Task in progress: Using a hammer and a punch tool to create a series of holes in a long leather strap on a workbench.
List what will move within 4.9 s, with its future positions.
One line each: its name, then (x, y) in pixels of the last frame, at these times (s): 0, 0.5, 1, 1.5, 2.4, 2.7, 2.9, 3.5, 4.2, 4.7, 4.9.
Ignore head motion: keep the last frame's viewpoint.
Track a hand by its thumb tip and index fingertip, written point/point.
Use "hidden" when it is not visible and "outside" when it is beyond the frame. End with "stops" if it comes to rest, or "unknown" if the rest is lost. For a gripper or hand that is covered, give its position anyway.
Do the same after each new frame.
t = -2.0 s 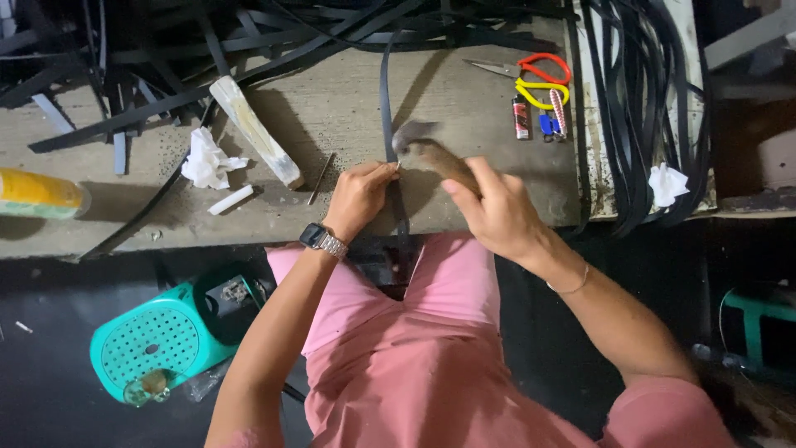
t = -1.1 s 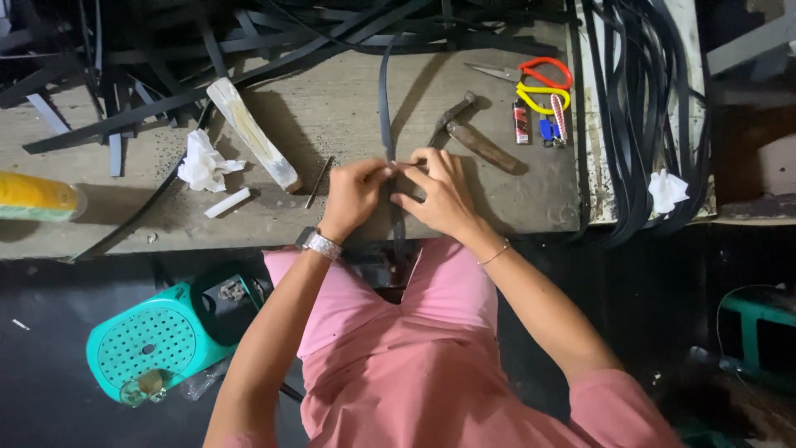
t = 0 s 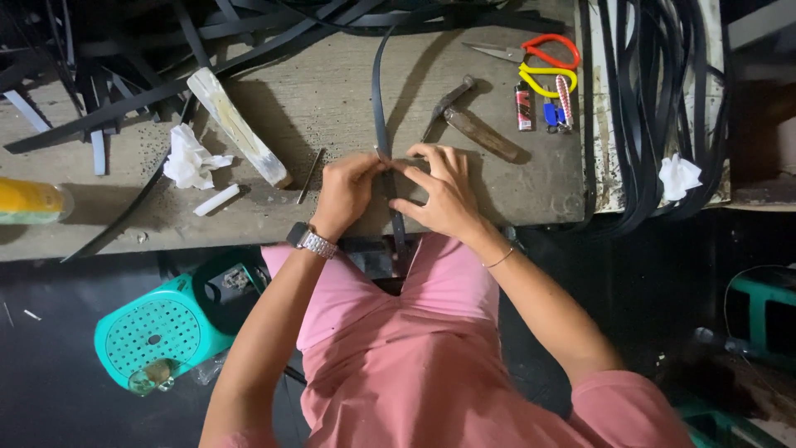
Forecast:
wooden-handled hammer: (468, 124) (464, 123) (432, 167) (455, 131) (459, 129) (459, 129) (459, 129) (459, 129) (424, 160) (459, 130) (466, 122)
thin metal punch: (379, 154) (389, 157) (393, 161) (391, 157) (368, 143) (373, 148) (374, 147) (383, 155) (391, 158) stops
right hand: (394, 205)/(396, 169) (467, 143)/(479, 132) (441, 189)/(456, 172) (460, 152)/(472, 136) (392, 202)/(399, 172) (392, 203)/(401, 174) (391, 203)/(402, 175) (438, 157)/(445, 133) (436, 183)/(449, 172) (461, 155)/(472, 141) (467, 141)/(476, 119)

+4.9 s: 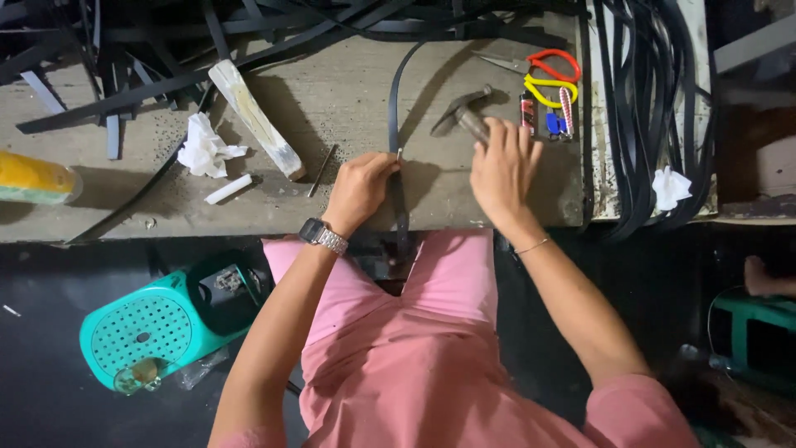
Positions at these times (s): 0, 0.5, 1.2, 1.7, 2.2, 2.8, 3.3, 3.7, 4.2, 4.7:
wooden-handled hammer: (474, 126) (480, 127) (480, 127) (480, 127) (480, 127) (480, 127) (473, 124) (434, 138) (455, 124) (468, 130)
thin metal punch: (399, 154) (361, 125) (383, 131) (384, 129) (385, 131) (390, 134) (398, 141) (401, 145) (396, 143) (389, 146)
left hand: (392, 162)/(398, 163) (371, 135)/(378, 140) (387, 141)/(392, 146) (385, 141)/(392, 144) (386, 143)/(392, 147) (387, 147)/(393, 151) (392, 152)/(396, 152) (395, 152)/(396, 154) (391, 151)/(396, 154) (385, 142)/(388, 144)
right hand: (474, 144)/(483, 124) (400, 189)/(399, 157) (400, 189)/(405, 159) (399, 188)/(405, 159) (399, 189)/(406, 161) (399, 190)/(402, 154) (470, 146)/(487, 134) (434, 167)/(447, 159) (452, 154)/(462, 150) (397, 182)/(420, 136)

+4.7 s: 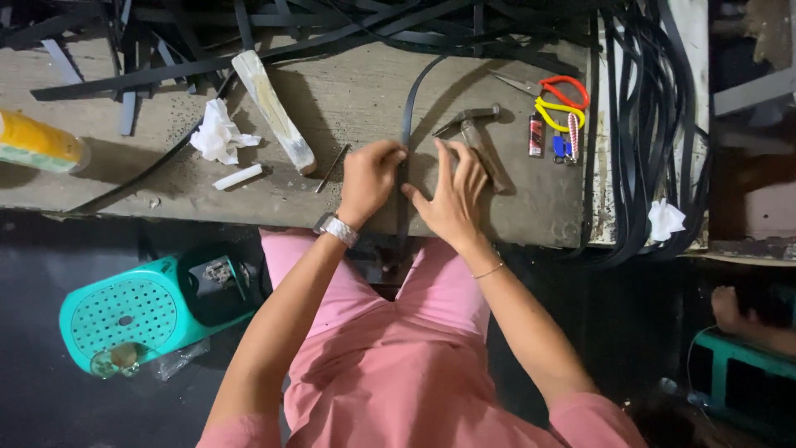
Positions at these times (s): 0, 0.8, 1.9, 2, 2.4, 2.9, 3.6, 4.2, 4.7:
thin metal punch: (403, 151) (400, 259) (407, 271) (403, 269) (407, 268) (387, 226) (359, 170) stops
long black leather strap: (407, 127) (415, 153) (431, 148) (430, 146) (446, 147) (472, 135) (485, 129) (488, 127) (502, 92)
left hand: (399, 147)/(401, 149) (405, 265)/(411, 270) (415, 279)/(415, 286) (411, 278)/(412, 282) (412, 277)/(411, 277) (373, 215)/(370, 214) (452, 213)/(455, 208) (445, 202)/(459, 202) (523, 175)/(534, 157)
right hand: (405, 187)/(433, 144) (437, 178)/(434, 159) (428, 212)/(422, 201) (436, 212)/(427, 197) (440, 221)/(435, 196) (463, 198)/(465, 178) (475, 188)/(477, 171) (481, 180)/(483, 163) (516, 167)/(505, 159)

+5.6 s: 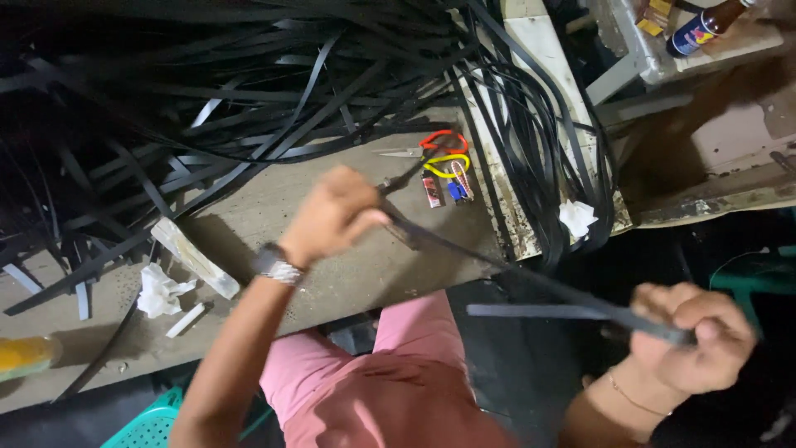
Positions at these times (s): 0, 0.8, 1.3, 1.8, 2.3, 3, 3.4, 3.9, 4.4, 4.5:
long black leather strap: (483, 174) (483, 174) (483, 174) (483, 174) (512, 208) (339, 226) (309, 251) (299, 237) stops
left hand: (386, 222)/(376, 218) outside (411, 260)/(410, 263) (467, 273)/(469, 278) (496, 312)/(493, 310) (363, 307)/(370, 315) (349, 322)/(362, 332) (350, 322)/(362, 321) (321, 307)/(321, 305) (315, 301)/(314, 296)
right hand: (682, 315)/(667, 307) outside (481, 237)/(478, 234) (509, 275)/(515, 269) (507, 281)/(507, 277) (320, 143)/(314, 150) (311, 227)/(301, 206) (328, 271)/(322, 244) (333, 284)/(321, 251) (334, 284)/(321, 251)

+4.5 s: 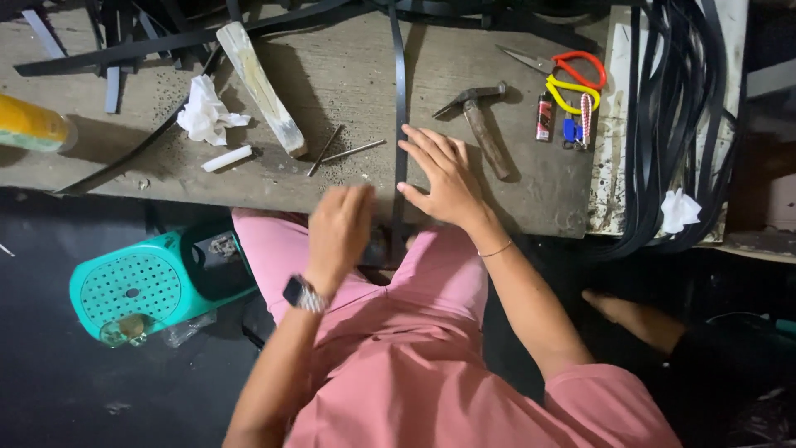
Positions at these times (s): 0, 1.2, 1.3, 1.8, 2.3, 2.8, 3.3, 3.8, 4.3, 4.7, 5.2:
wooden-handled hammer: (480, 126) (480, 126) (480, 126) (480, 126) (480, 126) (480, 126) (481, 126) (448, 175) (484, 132) (475, 136) (475, 136)
thin metal punch: (352, 151) (366, 127) (370, 144) (382, 150) (386, 149) (397, 153) (399, 167) (401, 165) (401, 160) (402, 161) (395, 162)
left hand: (370, 198)/(370, 193) (368, 148)/(367, 135) (372, 148)/(372, 138) (383, 151)/(385, 142) (381, 150)/(385, 143) (396, 164)/(400, 157) (394, 170)/(405, 170) (391, 168)/(404, 170) (395, 167)/(407, 166) (395, 167)/(406, 167) (389, 168)/(391, 180)
right hand: (397, 187)/(398, 144) (389, 199)/(395, 143) (389, 207)/(394, 143) (387, 207)/(394, 138) (390, 206)/(396, 140) (392, 208)/(396, 141) (467, 143)/(488, 123) (449, 199)/(461, 200) (480, 154)/(494, 137) (404, 166)/(401, 143) (391, 162)/(396, 161)

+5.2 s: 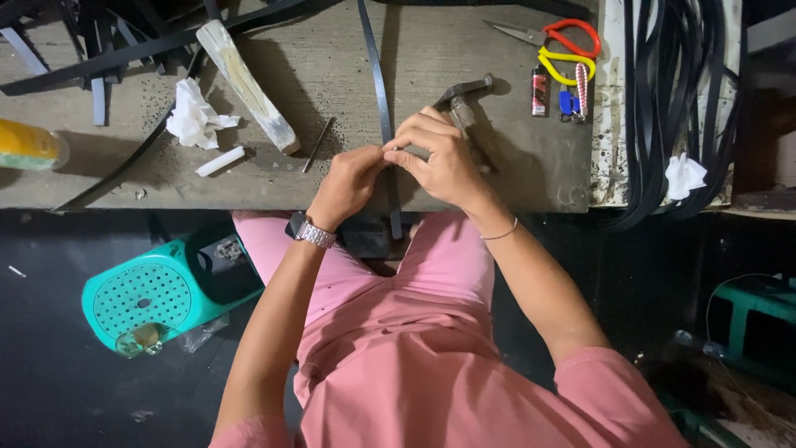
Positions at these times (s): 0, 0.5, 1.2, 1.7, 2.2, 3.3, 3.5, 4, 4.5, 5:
wooden-handled hammer: (465, 117) (465, 117) (465, 117) (465, 122) (460, 158) (480, 118) stops
thin metal punch: (387, 152) (384, 151) (392, 150) (397, 155) (397, 154) (369, 136) (377, 139) (382, 140) (383, 142) (387, 146)
left hand: (382, 158)/(385, 170) (380, 158)/(386, 168) (381, 158)/(394, 162) (389, 157)/(403, 158) (389, 160)/(403, 161) (380, 137)/(386, 143) (381, 144)/(390, 149) (388, 146)/(394, 149) (389, 147)/(394, 150) (391, 151)/(398, 154)
right hand: (382, 152)/(388, 151) (377, 153)/(394, 152) (376, 164)/(393, 142) (460, 143)/(476, 136) (445, 182)/(457, 180) (391, 193)/(400, 157) (389, 194)/(397, 154) (388, 193)/(400, 157) (388, 194)/(399, 156) (394, 184)/(404, 148)

